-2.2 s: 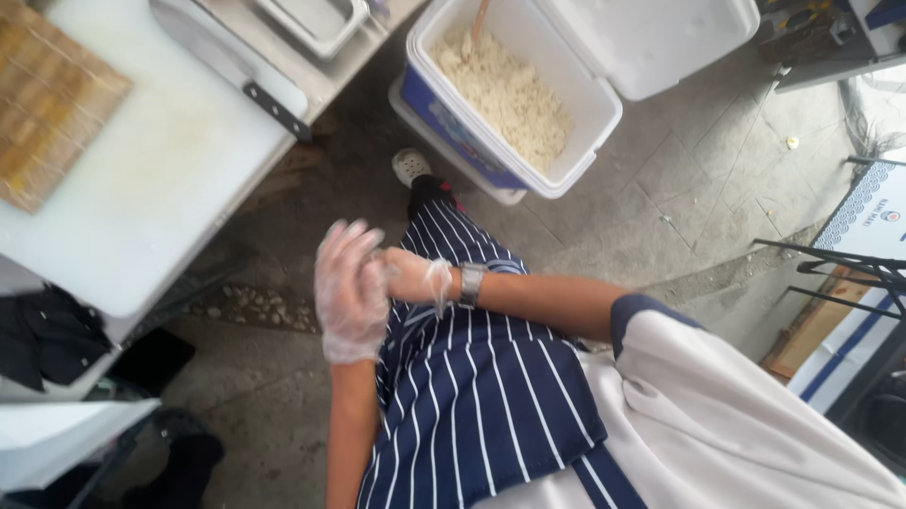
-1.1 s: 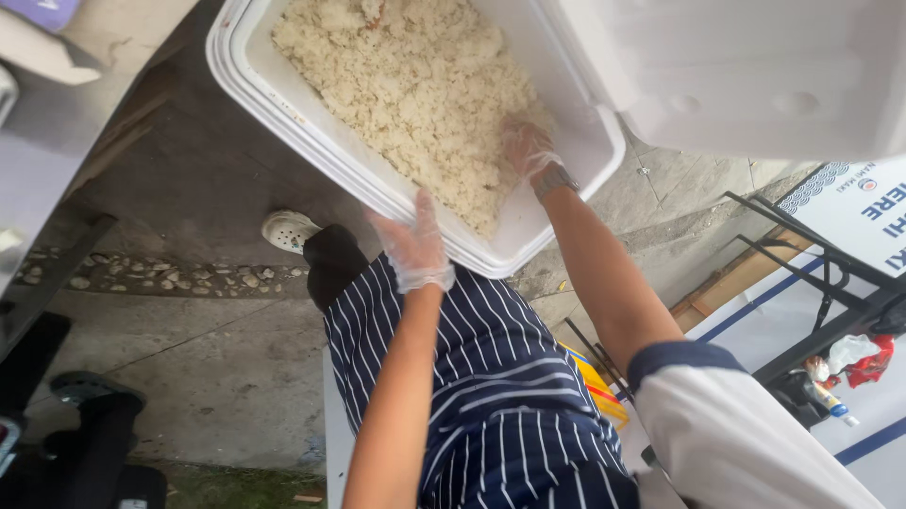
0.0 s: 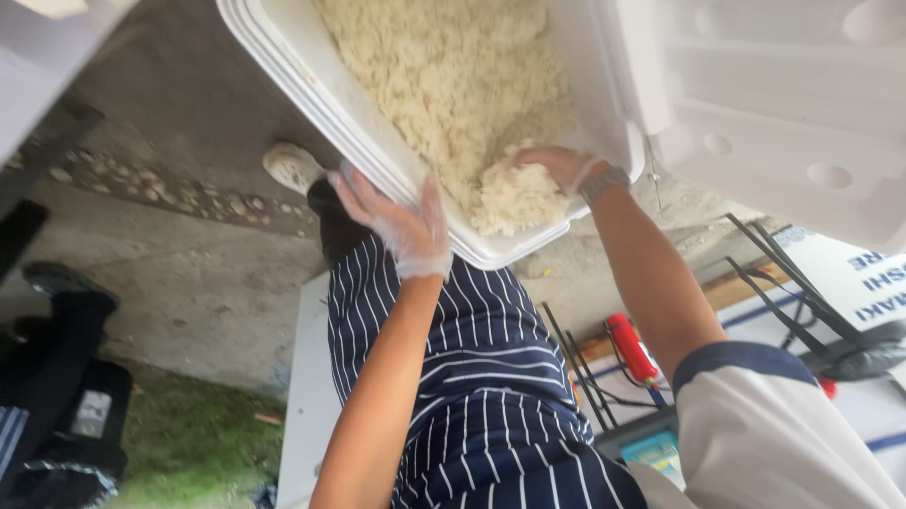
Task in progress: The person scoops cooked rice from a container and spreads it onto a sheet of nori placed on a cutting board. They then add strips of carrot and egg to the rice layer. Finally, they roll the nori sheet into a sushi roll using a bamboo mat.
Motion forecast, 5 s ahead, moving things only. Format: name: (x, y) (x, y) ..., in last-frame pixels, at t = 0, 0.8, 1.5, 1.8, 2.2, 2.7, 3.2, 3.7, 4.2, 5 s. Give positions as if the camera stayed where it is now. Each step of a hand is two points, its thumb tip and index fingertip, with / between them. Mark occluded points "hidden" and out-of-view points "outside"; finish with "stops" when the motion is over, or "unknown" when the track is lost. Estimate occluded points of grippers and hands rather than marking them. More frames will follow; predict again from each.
portion of cooked rice: (517, 195) (566, 173) (587, 205) (574, 193) (594, 207) (659, 218) (671, 240) (631, 234) (617, 246) (715, 238)
left hand: (431, 176)/(348, 170) (573, 144)/(558, 129) (650, 217)/(647, 150) (603, 180)/(602, 154) (619, 187)/(578, 137) (712, 244)/(662, 166) (709, 224)/(709, 189) (666, 258)/(668, 233) (647, 222)/(641, 187) (772, 254)/(761, 209)
right hand: (513, 167)/(506, 163) (594, 182)/(581, 145) (597, 163)/(554, 153) (602, 169)/(559, 152) (620, 174)/(571, 158) (718, 207)/(648, 168) (723, 212)/(673, 198) (673, 216)/(630, 179) (642, 226)/(604, 178) (771, 202)/(704, 142)

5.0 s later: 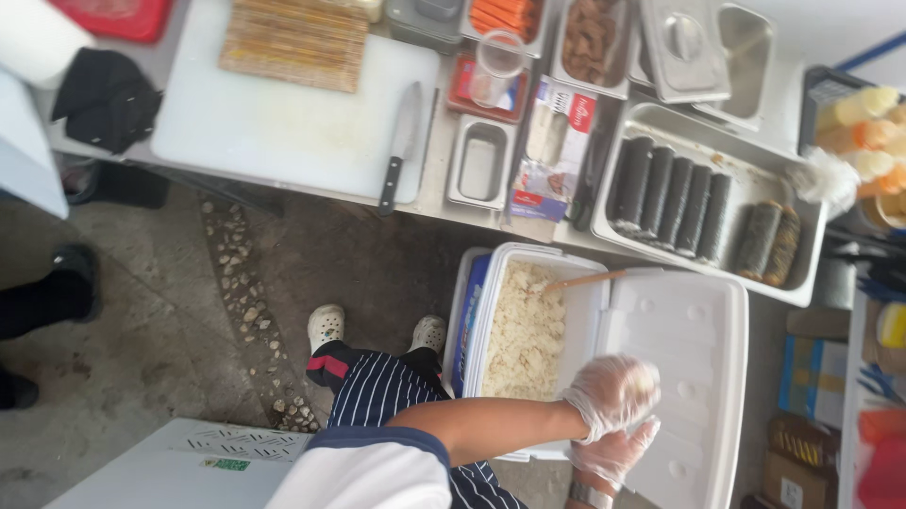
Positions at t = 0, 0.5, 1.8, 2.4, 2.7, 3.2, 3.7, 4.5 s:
portion of cooked rice: (633, 393) (602, 420) (220, 160) (286, 43) (292, 71) (404, 211) (441, 246) (388, 183)
bamboo sushi mat: (294, 40) (294, 40) (294, 40) (294, 40) (294, 40) (294, 40) (347, 130) (262, 139)
left hand: (654, 401)/(651, 389) (613, 446)/(632, 403) (104, 105)/(158, 84) outside (300, 38)/outside (336, 118)/(341, 101) (304, 100)/(303, 92) (199, 142)/(197, 135)
right hand: (653, 418)/(629, 383) (617, 387)/(594, 358) (295, 131)/(233, 95) (328, 33)/(298, 4) (315, 68)/(313, 49) (432, 190)/(408, 180) (470, 230)/(447, 216) (412, 159)/(394, 163)

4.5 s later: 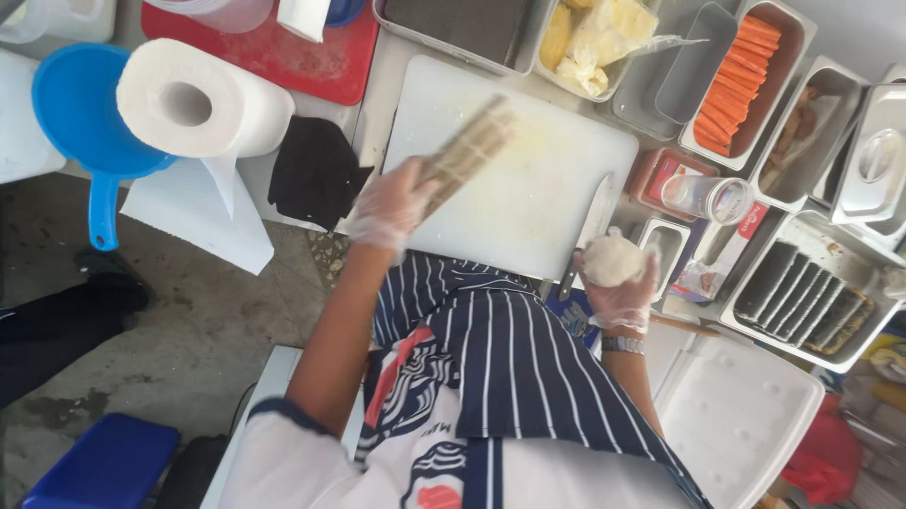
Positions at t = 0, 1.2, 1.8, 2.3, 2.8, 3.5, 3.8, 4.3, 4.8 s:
portion of cooked rice: (613, 260) outside (516, 161) (485, 186) (493, 186) (468, 203) (469, 209) stops
bamboo sushi mat: (460, 158) (326, 153) (318, 164) stops
dark nori sheet: (456, 24) outside (513, 155) (491, 178) (496, 172) (482, 187) (486, 192) stops
left hand: (437, 186)/(422, 165) (319, 214)/(308, 182) (383, 188)/(386, 165) (388, 213)/(390, 192) (385, 184)/(384, 174) (441, 207)/(424, 205) (450, 205)/(438, 205) (450, 193)/(446, 192) (445, 172)/(443, 160)
right hand: (658, 255)/(619, 236) outside (502, 153)/(525, 115) (448, 182)/(471, 127) (432, 184)/(441, 136) (467, 194)/(471, 187) (462, 191)/(466, 192) (453, 181)/(464, 182) (457, 158)/(459, 160)

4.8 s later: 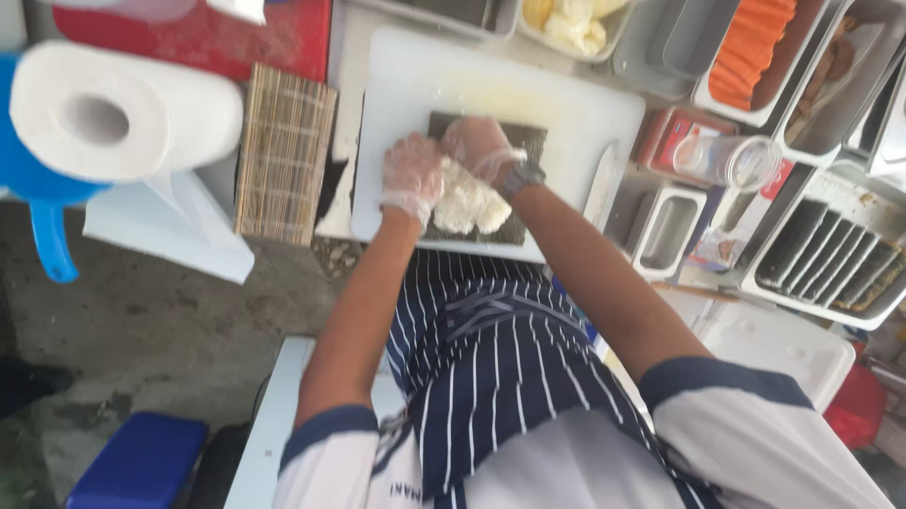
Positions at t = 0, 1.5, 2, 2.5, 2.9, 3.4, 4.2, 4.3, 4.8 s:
portion of cooked rice: (467, 198) (490, 203) (496, 190) (493, 188) (499, 176) (497, 189) (491, 178) stops
left hand: (431, 157)/(427, 144) (476, 182)/(465, 173) (483, 142)/(476, 137) (487, 120)/(480, 110) (495, 153)/(492, 149) (496, 135)/(494, 134) (464, 152)/(452, 148) (451, 179)/(439, 175) (447, 225)/(433, 223)
right hand: (443, 139)/(446, 140) (502, 165)/(505, 157) (509, 135)/(510, 126) (502, 120)/(502, 116) (513, 151)/(516, 155) (520, 137)/(519, 138) (506, 113)/(504, 107) (514, 101)/(511, 97) (540, 172)/(540, 169)

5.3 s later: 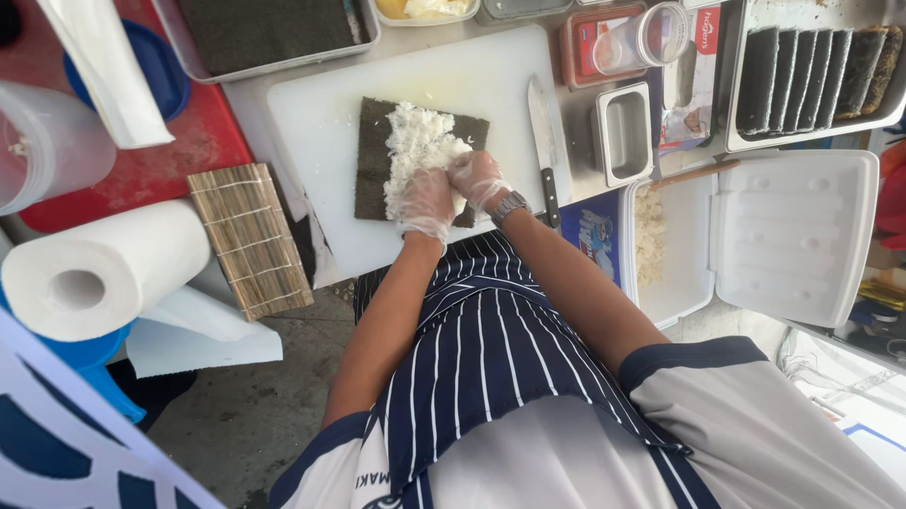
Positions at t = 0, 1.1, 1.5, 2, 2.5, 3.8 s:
portion of cooked rice: (423, 156) (413, 160) (419, 162) (415, 181) (425, 165) (408, 184)
dark nori sheet: (419, 161) (405, 159) (410, 161) (416, 187) (422, 179) (414, 192)
left hand: (441, 190)/(436, 189) (367, 180)/(338, 173) (383, 172)/(352, 155) (428, 234)/(432, 239) (382, 194)/(376, 185) (346, 143)/(334, 134)
right hand: (451, 166)/(453, 170) (530, 194)/(527, 198) (456, 205)/(472, 196) (451, 146)/(443, 137) (389, 180)/(394, 178) (374, 128)/(376, 129)

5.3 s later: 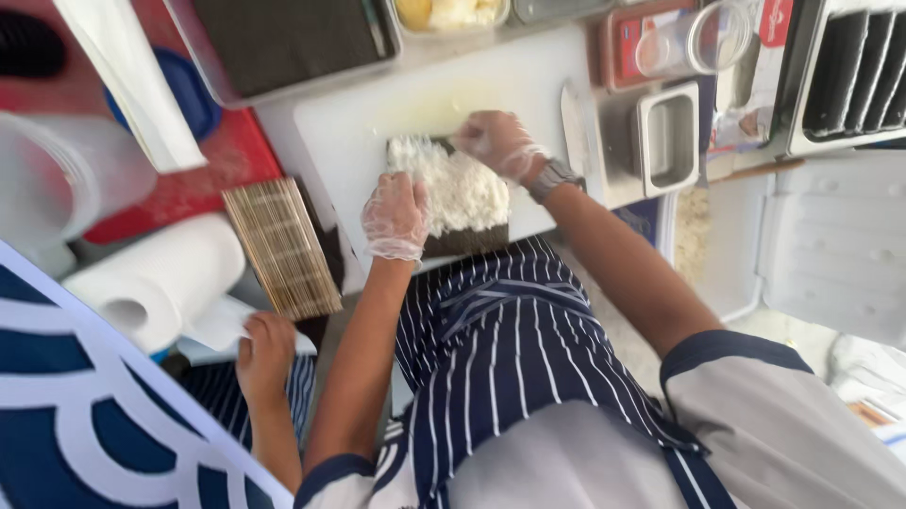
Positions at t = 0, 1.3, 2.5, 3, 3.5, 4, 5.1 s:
portion of cooked rice: (452, 187) (448, 196) (450, 204) (440, 186) (445, 165) (431, 182) (445, 192)
dark nori sheet: (450, 195) (443, 204) (447, 215) (448, 196) (454, 179) (439, 193) (444, 196)
left hand: (425, 180)/(409, 176) (435, 162)/(422, 154) (462, 166)/(454, 173) (471, 228)/(463, 213) (477, 199)/(464, 194) (463, 182)/(456, 193) (473, 157)/(465, 142)
right hand: (458, 142)/(466, 142) (441, 153)/(449, 146) (470, 156)/(475, 155) (496, 216)/(500, 216) (502, 184)/(509, 188) (488, 185)/(492, 188) (486, 145)/(491, 148)

